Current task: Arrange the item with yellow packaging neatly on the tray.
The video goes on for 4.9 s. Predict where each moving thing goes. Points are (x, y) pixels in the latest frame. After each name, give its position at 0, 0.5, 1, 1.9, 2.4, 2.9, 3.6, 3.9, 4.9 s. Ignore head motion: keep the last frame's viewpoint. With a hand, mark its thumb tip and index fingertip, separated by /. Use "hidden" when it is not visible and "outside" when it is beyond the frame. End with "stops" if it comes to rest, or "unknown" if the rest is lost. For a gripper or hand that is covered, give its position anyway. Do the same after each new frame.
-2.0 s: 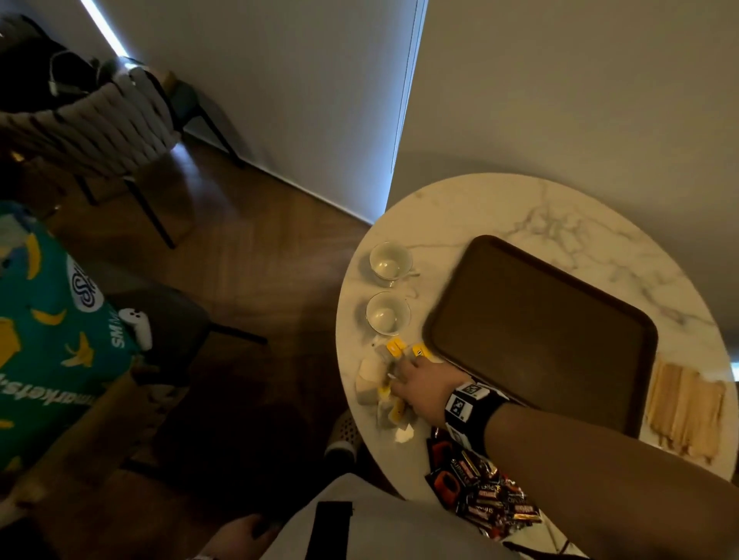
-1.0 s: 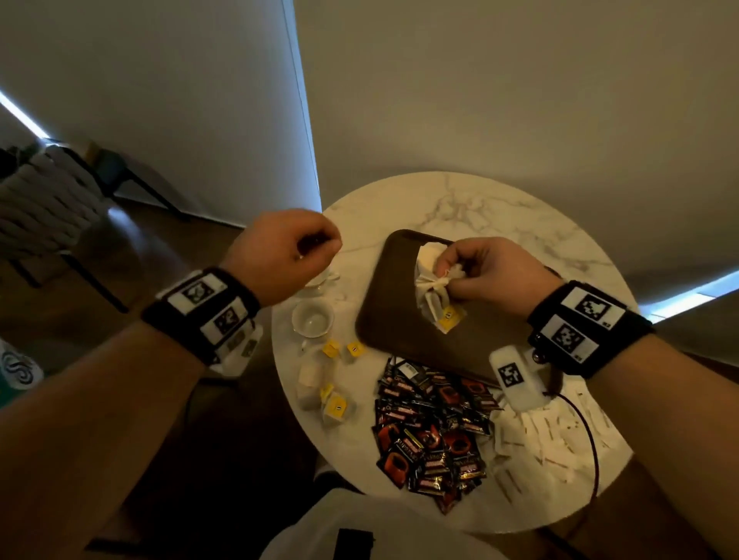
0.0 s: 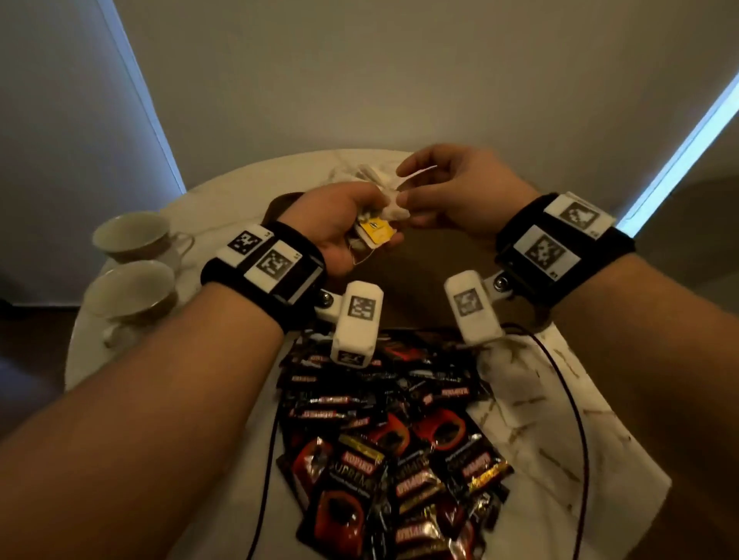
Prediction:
bunch of yellow-tagged tea bags: (376, 214) (365, 221) (334, 191) (302, 207) (294, 206) (267, 173) (231, 180) (229, 181) (257, 178)
white tea bag: hidden hidden hidden (351, 163) (343, 129) (305, 162) (308, 162) (298, 191) hidden
left hand: (384, 205)/(393, 202) (370, 185)/(375, 200) (342, 160)/(345, 168) (312, 179)/(313, 182) (296, 146)/(305, 173) (305, 181)/(301, 160) (263, 175)/(245, 171) (259, 183)/(239, 176) (301, 184)/(291, 177)
right hand: (396, 203)/(398, 180) (385, 255)/(386, 221) (341, 191)/(349, 176) (367, 156)/(366, 147) (345, 97)/(327, 105) (307, 148)/(310, 151) (309, 172)/(322, 160) (301, 199)/(306, 195) (286, 172)/(293, 171)

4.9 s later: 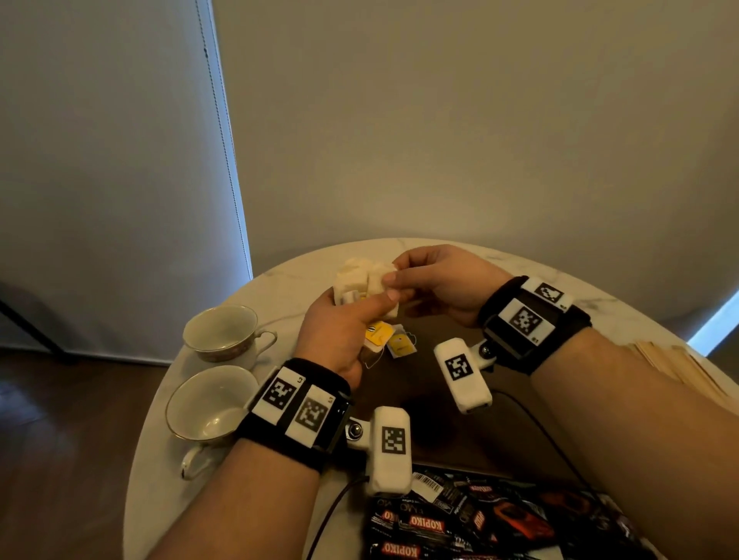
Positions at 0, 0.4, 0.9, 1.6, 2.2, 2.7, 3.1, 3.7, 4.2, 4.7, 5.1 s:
bunch of yellow-tagged tea bags: (353, 284) (335, 269) (317, 272) (319, 275) (337, 281) (351, 282) (352, 282) (331, 272) (323, 269) (312, 271) (312, 271)
tea bag with yellow tag: (400, 343) (400, 343) (400, 343) (400, 343) (402, 353) (398, 285) (392, 291) (400, 256) (367, 273) (365, 308) (364, 313)
white tea bag: (382, 283) (391, 263) (378, 275) (365, 289) hidden hidden hidden hidden hidden (362, 292) (362, 292)
left hand: (400, 296)/(383, 283) (378, 271)/(355, 263) (349, 276)/(332, 270) (348, 278)/(333, 274) (366, 285)/(354, 283) (390, 287)/(370, 281) (387, 300)/(368, 286) (359, 268)/(346, 268) (359, 275)/(338, 266) (340, 274)/(326, 272) (342, 272)/(328, 272)
right hand: (383, 281)/(391, 281) (393, 253)/(396, 252) (387, 288)/(396, 271) (375, 300)/(375, 296) (399, 354)/(397, 338) (402, 280)/(407, 270) (391, 300)/(384, 292) (408, 246)/(410, 245) (376, 284)/(375, 265) (371, 316)/(375, 307) (372, 314)/(372, 318)

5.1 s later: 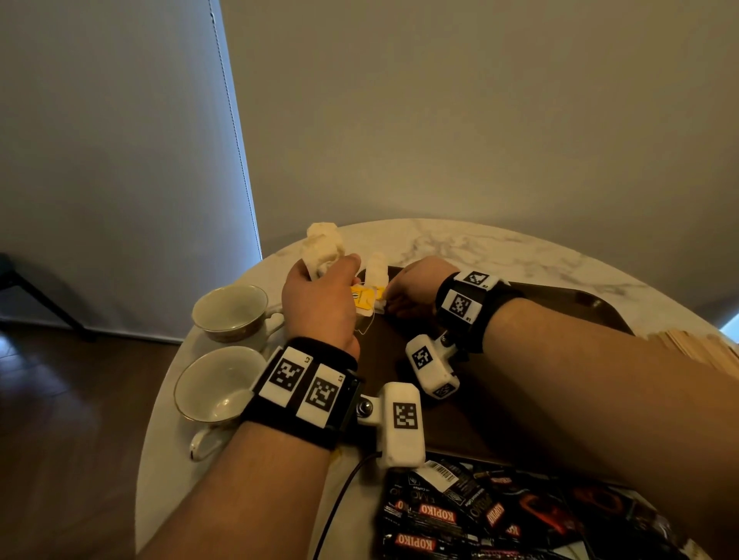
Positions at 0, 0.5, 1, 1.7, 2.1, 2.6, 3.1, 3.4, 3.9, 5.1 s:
bunch of yellow-tagged tea bags: (323, 249) (326, 252) (343, 258) (374, 282) (362, 257) (323, 245) (310, 245) (323, 248) (396, 300) (343, 246)
white tea bag: hidden hidden hidden (444, 237) (421, 258) (394, 254) (373, 309) (374, 314) hidden hidden
white tea bag: hidden hidden hidden hidden hidden hidden hidden hidden (413, 280) (389, 251)
left hand: (355, 251)/(340, 250) (356, 254)/(340, 252) (370, 272)/(363, 268) (382, 277)/(386, 277) (410, 264)/(385, 251) (360, 252)/(344, 244) (347, 254)/(339, 251) (361, 263)/(349, 254) (425, 310)/(432, 289) (383, 247)/(360, 238)
right hand: (386, 296)/(386, 300) (398, 279)/(394, 284) (395, 264)/(389, 266) (453, 229)/(445, 228) (426, 245)/(420, 246) (405, 272)/(414, 252) (378, 316)/(380, 308) (385, 309)/(383, 310) (408, 265)/(409, 271) (407, 262)/(406, 231)

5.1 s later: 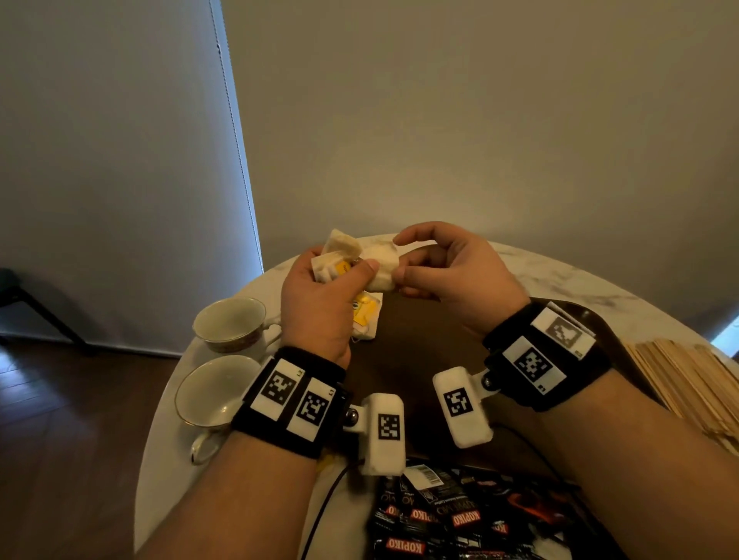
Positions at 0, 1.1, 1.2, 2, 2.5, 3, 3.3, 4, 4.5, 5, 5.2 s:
bunch of yellow-tagged tea bags: (337, 260) (313, 259) (320, 259) (380, 316) (365, 296) (369, 294) (362, 291) (350, 279) (328, 270) (334, 277) (339, 278)
white tea bag: (380, 264) (361, 338) (363, 340) (363, 340) (363, 340) (363, 340) (363, 340) (363, 340) hidden hidden hidden
tea bag with yellow tag: hidden hidden hidden (431, 272) (409, 286) (395, 274) (391, 295) (386, 269) (367, 338) (361, 343) (362, 344)
left hand: (375, 261)/(353, 252) (341, 263)/(328, 262) (346, 268)/(340, 266) (377, 305)/(390, 290) (397, 291)/(390, 288) (410, 292)/(393, 287) (389, 283)/(384, 286) (377, 273)/(378, 272) (345, 261)/(344, 262) (352, 267)/(351, 269) (353, 263)/(357, 265)
right hand: (398, 275)/(396, 246) (380, 331)/(374, 329) (381, 325)/(376, 324) (437, 268)/(435, 265) (418, 280)/(415, 281) (414, 272)/(403, 279) (411, 288)/(396, 276) (391, 280)/(390, 271) (372, 347)/(379, 336) (383, 339)/(376, 341) (384, 333)/(377, 337)

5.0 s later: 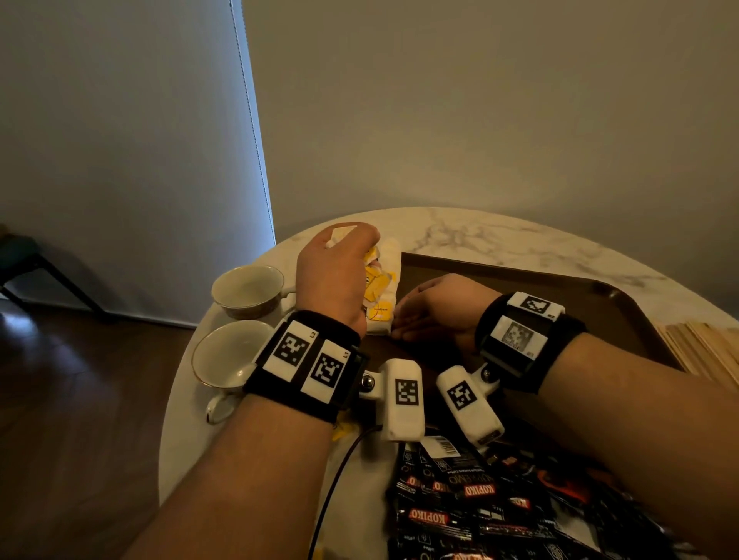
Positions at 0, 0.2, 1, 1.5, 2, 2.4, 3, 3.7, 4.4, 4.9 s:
bunch of yellow-tagged tea bags: (356, 245) (361, 246) (389, 218) (359, 256) (343, 261) (308, 242) (306, 245) (384, 293) (399, 273) (340, 254)
tea bag with yellow tag: hidden hidden (464, 239) (421, 256) (400, 243) (389, 229) (376, 320) hidden hidden (371, 327)
tea bag with yellow tag: hidden hidden hidden hidden hidden hidden hidden hidden (441, 268) (401, 288)
left hand: (374, 235)/(374, 236) (375, 231)/(380, 233) (380, 205)/(392, 198) (393, 232)/(392, 238) (385, 251)/(376, 254) (346, 213)/(349, 232) (342, 243)/(334, 238) (377, 257)/(389, 268) (446, 260)/(435, 263) (353, 246)/(356, 247)
right hand: (403, 312)/(395, 314) (404, 306)/(396, 309) (467, 236)/(472, 227) (418, 245)/(414, 241) (410, 256)/(410, 252) (405, 233)/(403, 231) (393, 324)/(390, 321) (408, 260)/(411, 280) (449, 259)/(448, 249) (412, 300)/(415, 284)

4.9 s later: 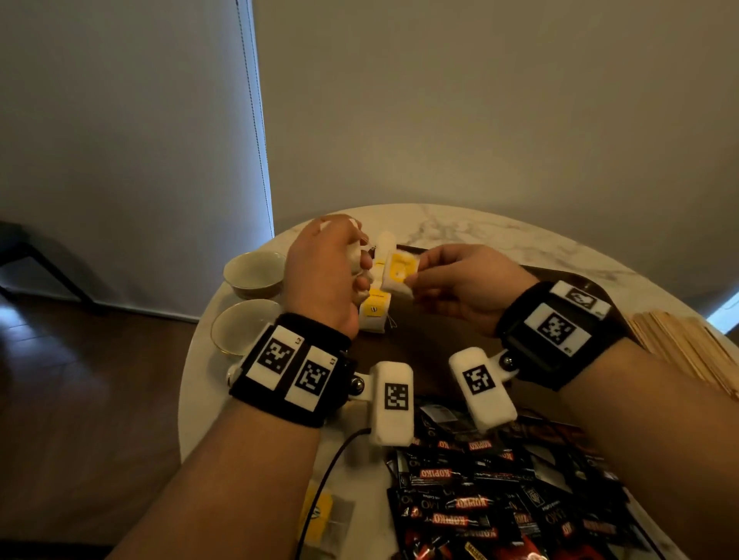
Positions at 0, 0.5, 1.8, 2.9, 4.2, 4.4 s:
bunch of yellow-tagged tea bags: (346, 240) (334, 242) (398, 300) hidden (377, 294) (397, 284)
tea bag with yellow tag: (401, 271) (369, 324) hidden (371, 327) hidden hidden
tea bag with yellow tag: hidden hidden (443, 269) (407, 290) hidden hidden
left hand: (358, 233)/(361, 233) (343, 235)/(348, 239) (419, 254)/(414, 265) (366, 231)/(368, 238) (374, 277)/(376, 248) (389, 285)/(395, 243)
right hand: (409, 284)/(411, 270) (382, 329)/(383, 325) (453, 258)/(456, 264) (421, 300)/(427, 284) (404, 292)/(386, 300) (402, 302)/(399, 283)

